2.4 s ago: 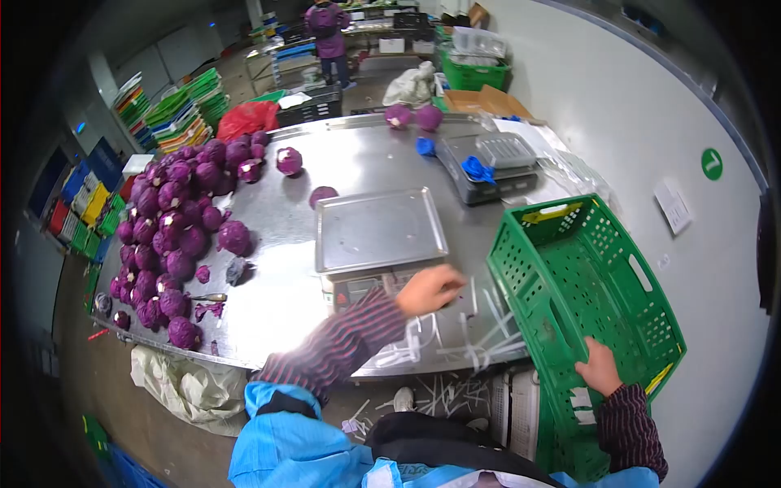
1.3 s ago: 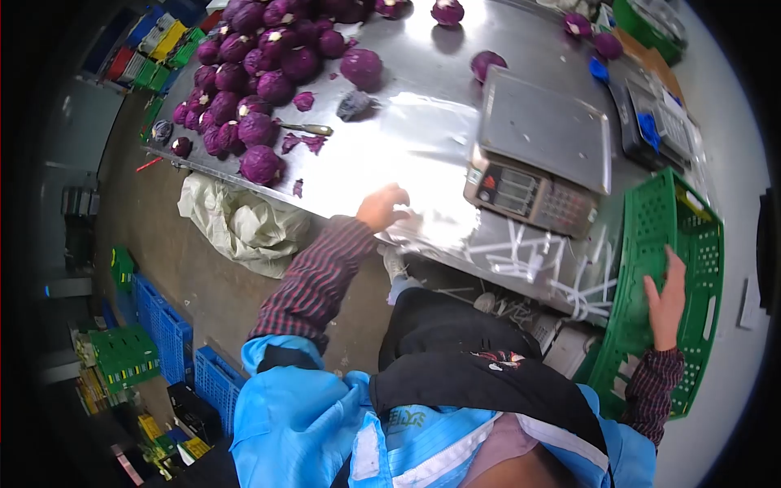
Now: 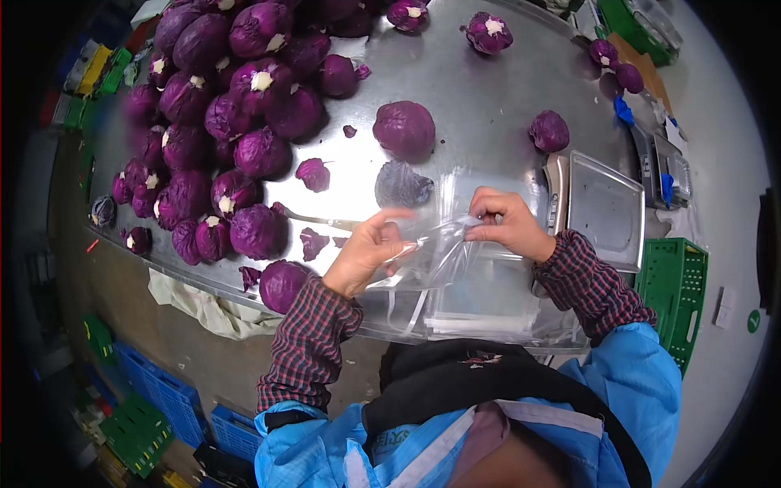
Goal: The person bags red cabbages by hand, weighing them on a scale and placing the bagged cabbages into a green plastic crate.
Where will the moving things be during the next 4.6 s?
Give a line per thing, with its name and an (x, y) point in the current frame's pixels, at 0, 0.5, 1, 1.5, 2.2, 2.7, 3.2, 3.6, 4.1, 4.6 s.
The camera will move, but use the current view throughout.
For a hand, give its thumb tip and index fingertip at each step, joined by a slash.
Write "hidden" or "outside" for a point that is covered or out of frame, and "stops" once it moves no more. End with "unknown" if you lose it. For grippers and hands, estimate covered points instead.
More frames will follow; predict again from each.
red cabbage: (404, 129) (404, 129) (422, 164) (441, 290) (441, 290) (441, 290) (441, 290) (446, 321) (452, 318) (439, 321)
clear plastic bag: (430, 254) (411, 192) (417, 191) (449, 327) (474, 338) (467, 348) (453, 321) (454, 334) (472, 324) (445, 320)
left hand: (411, 248)/(414, 222) (373, 144)/(381, 149) (373, 146)/(377, 147) (400, 331)/(425, 310) (464, 364)/(462, 366) (471, 377)/(466, 382) (453, 351)/(439, 347) (393, 351)/(396, 351) (457, 340)/(444, 320) (443, 309)/(427, 283)
right hand: (466, 245)/(460, 219) (451, 123)/(446, 123) (469, 121)/(463, 121) (496, 344)/(496, 338) (476, 385)/(476, 373) (665, 378)/(662, 375) (495, 285)/(486, 269) (503, 279)/(494, 282) (505, 301)/(502, 304) (455, 342)/(455, 296)

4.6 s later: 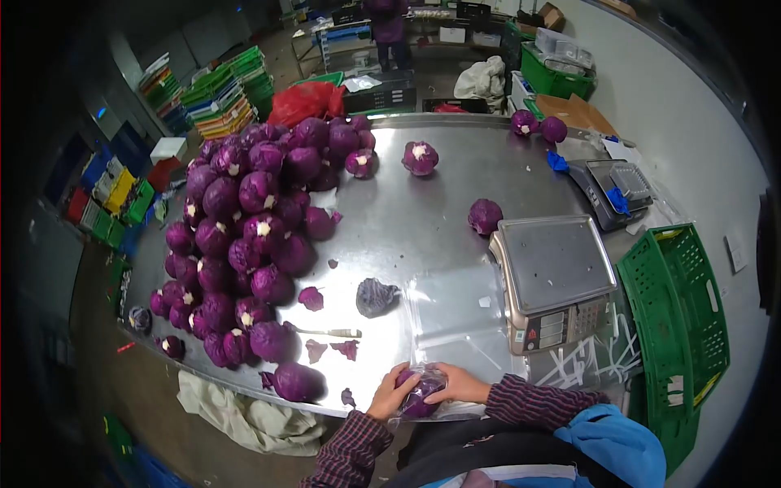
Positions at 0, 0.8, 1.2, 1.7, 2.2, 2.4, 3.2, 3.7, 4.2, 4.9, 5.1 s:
red cabbage: (421, 393) (557, 275) (571, 272) (571, 269) (684, 259) (683, 277) hidden hidden hidden hidden hidden
red cabbage: (420, 159) (420, 159) (420, 159) (420, 159) (420, 159) (420, 159) (420, 159) (413, 172) (430, 210) (571, 263) (571, 263)
clear plastic bag: (422, 388) (564, 275) (577, 274) (574, 265) (683, 256) (681, 274) hidden hidden hidden hidden hidden
clear plastic bag: hidden hidden hidden hidden hidden hidden (459, 354) (439, 348) (441, 348) (491, 360) (506, 375)
left hand: (416, 378)/(405, 364) (537, 253)/(527, 249) (534, 269)/(516, 248) (569, 294)/(551, 249) (679, 282)/(670, 263) (637, 310)/(632, 306) (459, 363)/(456, 357) (459, 359)/(454, 356) (449, 349)/(445, 346) (476, 350)/(483, 347) (491, 363)/(495, 358)
right hand: (428, 400)/(425, 366) (594, 265)/(593, 248) (645, 277)/(641, 269) (607, 236)/(582, 242) (687, 254)/(679, 247) (687, 273)/(678, 269) (507, 164)/(511, 149) (411, 181)/(421, 155) (438, 207)/(441, 194) (521, 376)/(506, 342) (531, 371)/(523, 346)

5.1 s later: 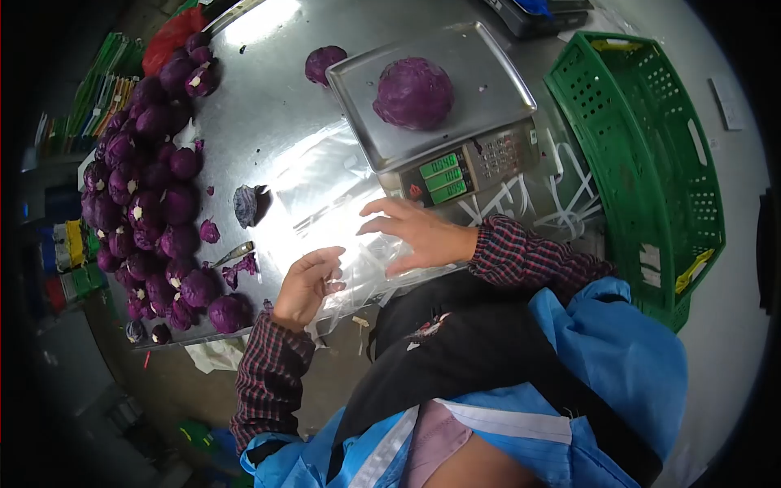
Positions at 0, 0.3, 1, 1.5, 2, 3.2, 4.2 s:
red cabbage: (414, 94) (414, 94) (414, 94) (386, 156) (319, 246) stops
clear plastic bag: (360, 268) (378, 264) (419, 138) (377, 166) (307, 259) (320, 275) (332, 260)
left hand: (331, 262)/(341, 250) (344, 273)/(358, 251) (378, 102)/(381, 116) (313, 119)/(323, 125) (328, 302)/(306, 272) (342, 318)/(333, 322) (297, 303)/(300, 303)
right hand: (387, 262)/(365, 232) (399, 220)/(391, 210) (456, 71)/(458, 70) (402, 69)/(401, 77) (337, 271)/(339, 264) (557, 259)/(555, 245) (370, 209)/(373, 216)

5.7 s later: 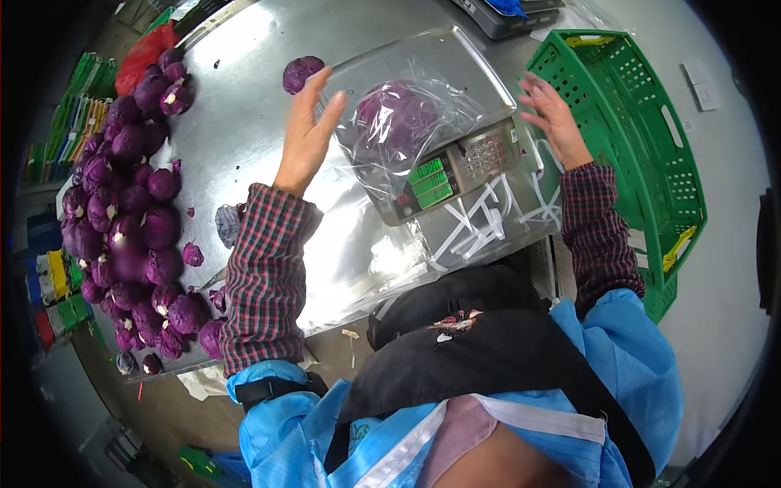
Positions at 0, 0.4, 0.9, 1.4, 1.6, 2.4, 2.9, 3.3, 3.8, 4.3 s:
red cabbage: (397, 120) (424, 97) (633, 82) (588, 73) (586, 72) hidden hidden hidden hidden (586, 67)
red cabbage: hidden hidden hidden hidden hidden (90, 212) (101, 190) (167, 156) (391, 85) (417, 112)
clear plastic bag: (405, 126) (415, 104) (627, 80) (590, 70) (588, 69) hidden hidden hidden hidden hidden
clear plastic bag: hidden hidden hidden hidden hidden (291, 274) (277, 285) (271, 275) (302, 255) (368, 250)
left hand: (342, 96)/(328, 73) (379, 77)/(393, 81) (613, 51)/(616, 86) (546, 147)/(542, 145) (442, 212)/(434, 210) (304, 286)/(303, 284) (277, 295)/(279, 293) (275, 282)/(278, 278) (304, 222)/(312, 215) (325, 238)/(347, 225)
right hand: (534, 87)/(524, 76) (475, 60)/(448, 51) (652, 83)/(613, 63) (596, 101)/(600, 66) (583, 102)/(589, 66) (127, 233)/(117, 186) (95, 215)/(95, 187) (173, 141)/(176, 119) (389, 108)/(428, 62) (396, 229)/(390, 216)

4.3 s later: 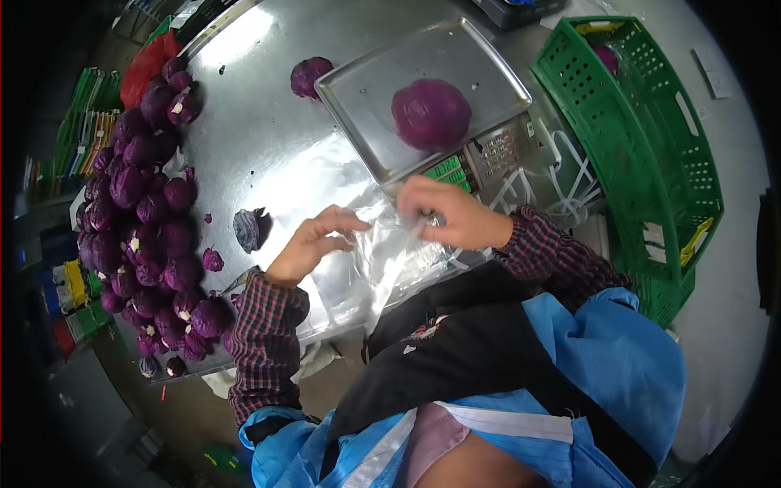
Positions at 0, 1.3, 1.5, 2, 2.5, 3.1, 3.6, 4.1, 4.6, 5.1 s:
red cabbage: (431, 115) (371, 201) (334, 257) (316, 297) (316, 297) (316, 297) (316, 297) (316, 297) (316, 297) (358, 275)
clear plastic bag: (388, 256) (360, 218) (331, 270) (313, 339) (295, 357) (305, 361) (299, 355) (310, 352) (321, 330) (355, 280)
left hand: (344, 245)/(365, 232) (310, 181)/(317, 180) (284, 250)/(288, 236) (335, 346)/(329, 347) (344, 361)/(311, 361) (327, 356)/(308, 359) (328, 355)/(298, 355) (352, 371)/(328, 378) (333, 337)/(322, 342) (306, 341)/(298, 342)
right hand: (415, 235)/(408, 222) (409, 197)/(396, 192) (398, 261)/(387, 258) (324, 338)/(320, 326) (331, 386)/(320, 381) (319, 382)/(313, 364) (330, 380)/(310, 380) (500, 201)/(499, 198) (316, 320)/(308, 324) (356, 238)/(364, 249)

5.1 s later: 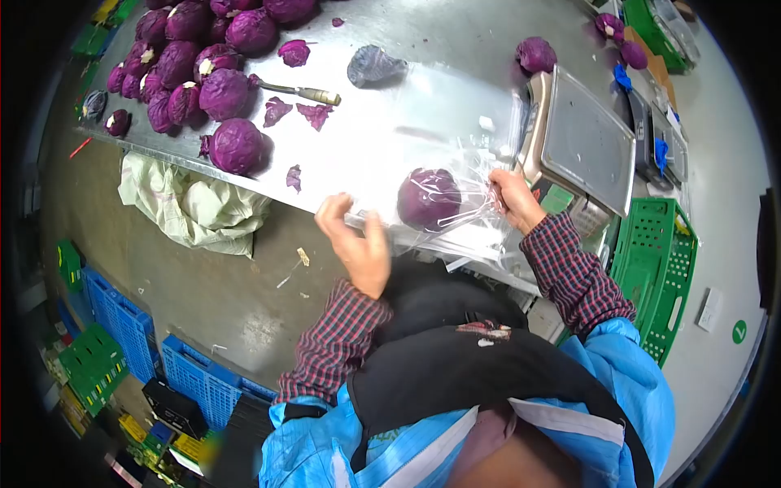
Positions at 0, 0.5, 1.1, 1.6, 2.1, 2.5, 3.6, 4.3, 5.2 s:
red cabbage: (428, 199) (433, 200) (634, 233) (678, 258) (666, 244) hidden hidden (673, 243) (673, 243)
red cabbage: hidden hidden hidden hidden hidden outside outside (628, 145) (628, 145)
clear plastic bag: (445, 199) (430, 204) (625, 218) (673, 252) (663, 243) hidden hidden (674, 242) (674, 242)
clear plastic bag: hidden hidden hidden hidden (458, 220) (474, 172) (360, 100) (509, 175) (544, 233)
left hand: (377, 203)/(360, 196) (446, 206)/(439, 164) (667, 201)/(651, 224) (589, 240)/(586, 235) (454, 206)/(455, 198) (452, 172)/(448, 167) (353, 102)/(352, 87) (516, 147)/(525, 129) (548, 237)/(563, 227)
right hand: (489, 171)/(489, 185) (438, 195)/(440, 180) (682, 264)/(666, 229) (694, 270)/(690, 260) (680, 237)/(685, 242) (553, 180)/(548, 148) outside (552, 183)/(579, 139) (572, 227)/(574, 222)

